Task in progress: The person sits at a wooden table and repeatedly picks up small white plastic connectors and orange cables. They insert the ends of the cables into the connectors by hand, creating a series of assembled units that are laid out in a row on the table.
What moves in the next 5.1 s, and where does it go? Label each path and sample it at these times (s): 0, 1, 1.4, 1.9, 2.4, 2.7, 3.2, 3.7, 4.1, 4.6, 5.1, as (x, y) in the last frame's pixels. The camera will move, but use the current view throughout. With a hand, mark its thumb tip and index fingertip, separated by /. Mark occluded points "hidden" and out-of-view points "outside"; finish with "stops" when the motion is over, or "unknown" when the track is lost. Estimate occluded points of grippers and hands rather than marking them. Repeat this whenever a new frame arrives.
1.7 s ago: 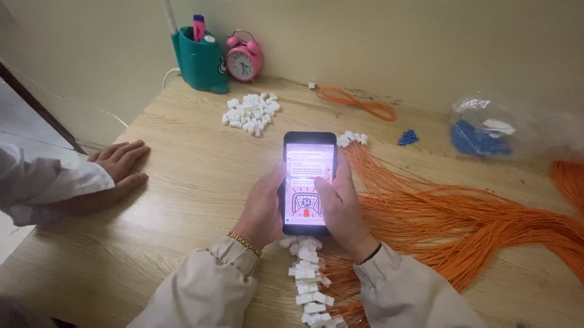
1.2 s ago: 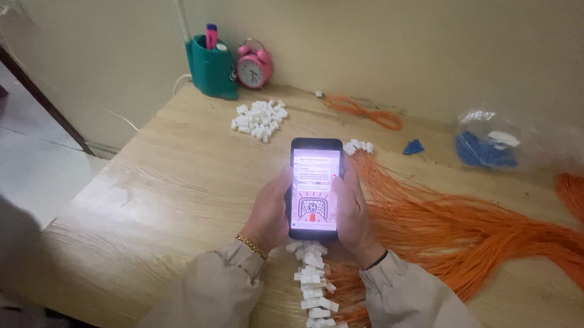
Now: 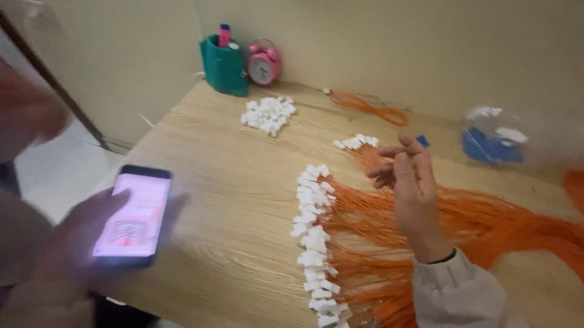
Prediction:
black smartphone: (133, 216) (157, 170) hidden hidden hidden hidden hidden hidden hidden hidden hidden
left hand: (128, 195)/(138, 199) outside/(406, 323) (271, 238)/(278, 219) (334, 159)/(337, 153) (331, 159)/(335, 154) (328, 158)/(332, 153) (332, 117)/(332, 111) (357, 134)/(365, 129) (349, 144)/(356, 143) (351, 152)/(354, 151) (352, 154)/(354, 153)
right hand: (401, 156)/(395, 141) (401, 207)/(396, 192) (389, 220)/(383, 214) (362, 167)/(364, 163) (355, 165)/(359, 163) (354, 171)/(360, 167) (361, 155)/(362, 157) (357, 166)/(352, 168) (364, 162)/(356, 167) (372, 161)/(363, 168) (363, 161)/(359, 163)

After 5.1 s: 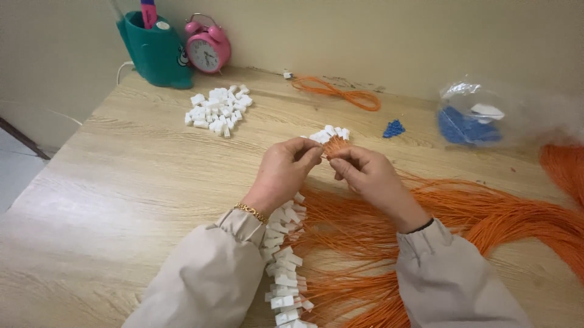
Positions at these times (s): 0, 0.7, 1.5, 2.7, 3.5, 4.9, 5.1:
small white plastic connector: hidden hidden (298, 176) (303, 156) (309, 155) (318, 151) (314, 151)
thin orange cable: (363, 173) (362, 173) (356, 184) (359, 178) stops
left hand: (321, 152)/(323, 149) (293, 152)/(297, 146) (293, 170)/(293, 169) (306, 160)/(310, 152) (309, 151)/(313, 145) (317, 157)/(319, 146) (308, 157)/(305, 146)
right hand: (334, 159)/(330, 161) (332, 160)/(333, 168) (323, 180)/(326, 181) (329, 166)/(328, 170) (330, 163)/(330, 169) (328, 158)/(325, 162) (330, 161)/(330, 163)

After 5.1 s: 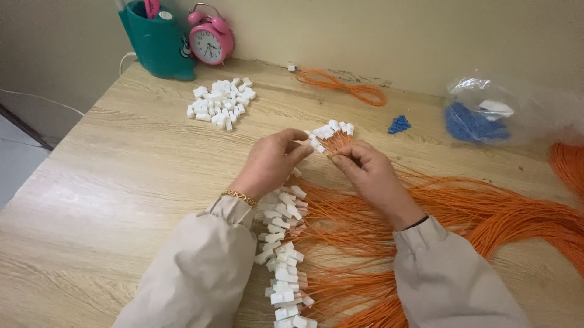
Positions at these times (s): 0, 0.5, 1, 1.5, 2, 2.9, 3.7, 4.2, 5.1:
small white plastic connector: hidden hidden (300, 148) (312, 146) (315, 146) (323, 150) (326, 153) (308, 153) (308, 153)
thin orange cable: (363, 170) (354, 178) hidden hidden hidden hidden hidden hidden hidden
left hand: (311, 152)/(308, 141) (296, 176)/(299, 172) (309, 163)/(313, 151) (311, 151)/(319, 138) (310, 141)/(318, 141) (322, 142)/(324, 146) (324, 145)/(326, 144) (295, 158)/(294, 150) (293, 173)/(292, 165)
right hand: (334, 157)/(334, 159) (342, 147)/(343, 141) (334, 154)/(334, 150) (331, 154)/(332, 151) (336, 156)/(337, 154) (337, 160)/(336, 159) (335, 156)/(333, 154) (356, 138)/(353, 132) (320, 182)/(323, 183)

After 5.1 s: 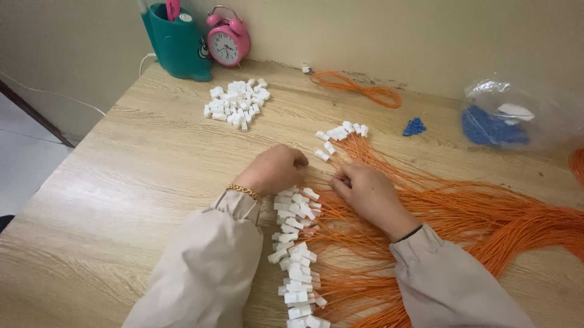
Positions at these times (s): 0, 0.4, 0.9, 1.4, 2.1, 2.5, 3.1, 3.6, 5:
small white plastic connector: hidden hidden hidden (315, 156) (338, 153) (334, 155) (327, 157) (328, 152) (336, 161)
thin orange cable: (363, 192) (364, 192) (370, 192) (372, 185) (383, 185) (366, 180) (374, 185) (377, 181) (378, 187)
left hand: (306, 174)/(305, 165) (305, 182)/(302, 176) (300, 185)/(301, 178) (323, 167)/(329, 158) (345, 158)/(343, 166) (332, 149)/(334, 151) (329, 141)/(332, 153) (323, 150)/(329, 139) (333, 162)/(338, 144)
right hand: (332, 183)/(335, 185) (334, 181)/(337, 179) (339, 174)/(336, 171) (341, 162)/(338, 151) (352, 167)/(351, 160) (344, 161)/(344, 158) (345, 159)/(344, 156) (351, 157)/(350, 159) (349, 160)/(349, 163)

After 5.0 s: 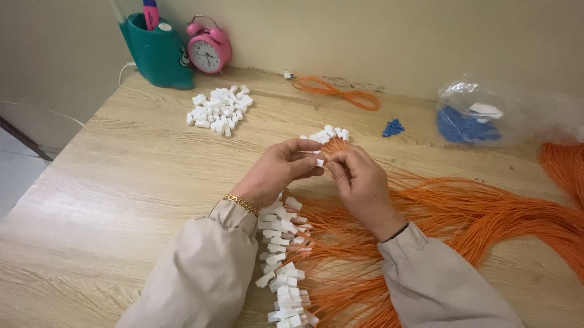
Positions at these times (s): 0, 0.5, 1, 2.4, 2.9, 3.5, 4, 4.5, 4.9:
left hand: (316, 164)/(321, 147) (319, 164)/(321, 147) (288, 177)/(293, 172) (317, 214)/(315, 211) (314, 199)/(313, 195) (295, 190)/(287, 195) (290, 186)/(296, 157) (298, 173)/(282, 150) (297, 175)/(298, 164)
right hand: (331, 161)/(331, 164) (329, 160)/(331, 161) (309, 193)/(315, 190) (348, 194)/(345, 192) (322, 198)/(327, 196) (324, 178)/(331, 177) (324, 176)/(324, 176) (331, 168)/(328, 174) (331, 168)/(329, 172)

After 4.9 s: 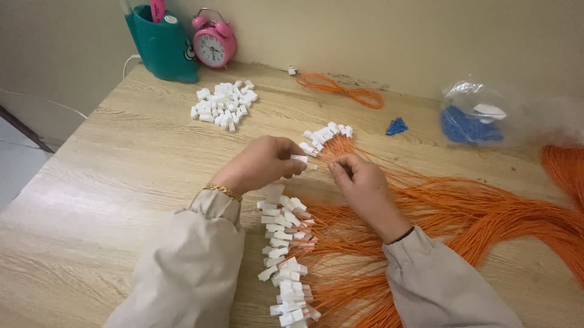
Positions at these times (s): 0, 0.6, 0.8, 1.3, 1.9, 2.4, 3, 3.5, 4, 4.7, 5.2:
small white plastic connector: (298, 159) (304, 147) (306, 143) (298, 141) (295, 146) (293, 145) (292, 143) hidden hidden hidden hidden
few orange cables with metal tips: hidden hidden hidden hidden (416, 317) outside (452, 276) (369, 151) (349, 151) (346, 156) (342, 159)
left hand: (300, 170)/(301, 159) (319, 163)/(309, 129) (312, 149)/(313, 133) (306, 144)/(302, 133) (301, 147)/(302, 142) (299, 149)/(301, 143) (298, 149)/(297, 142) (299, 142)/(304, 127) (318, 153)/(323, 135) (318, 149)/(324, 122) (322, 144)/(322, 145)
right hand: (333, 164)/(331, 168) (333, 161)/(328, 165) (330, 163)/(329, 160) (391, 262)/(386, 256) (405, 326)/(398, 313) (461, 326)/(449, 320) (444, 290)/(443, 287) (365, 143)/(355, 146) (341, 140)/(333, 139) (341, 146)/(333, 146) (339, 149)/(334, 156)

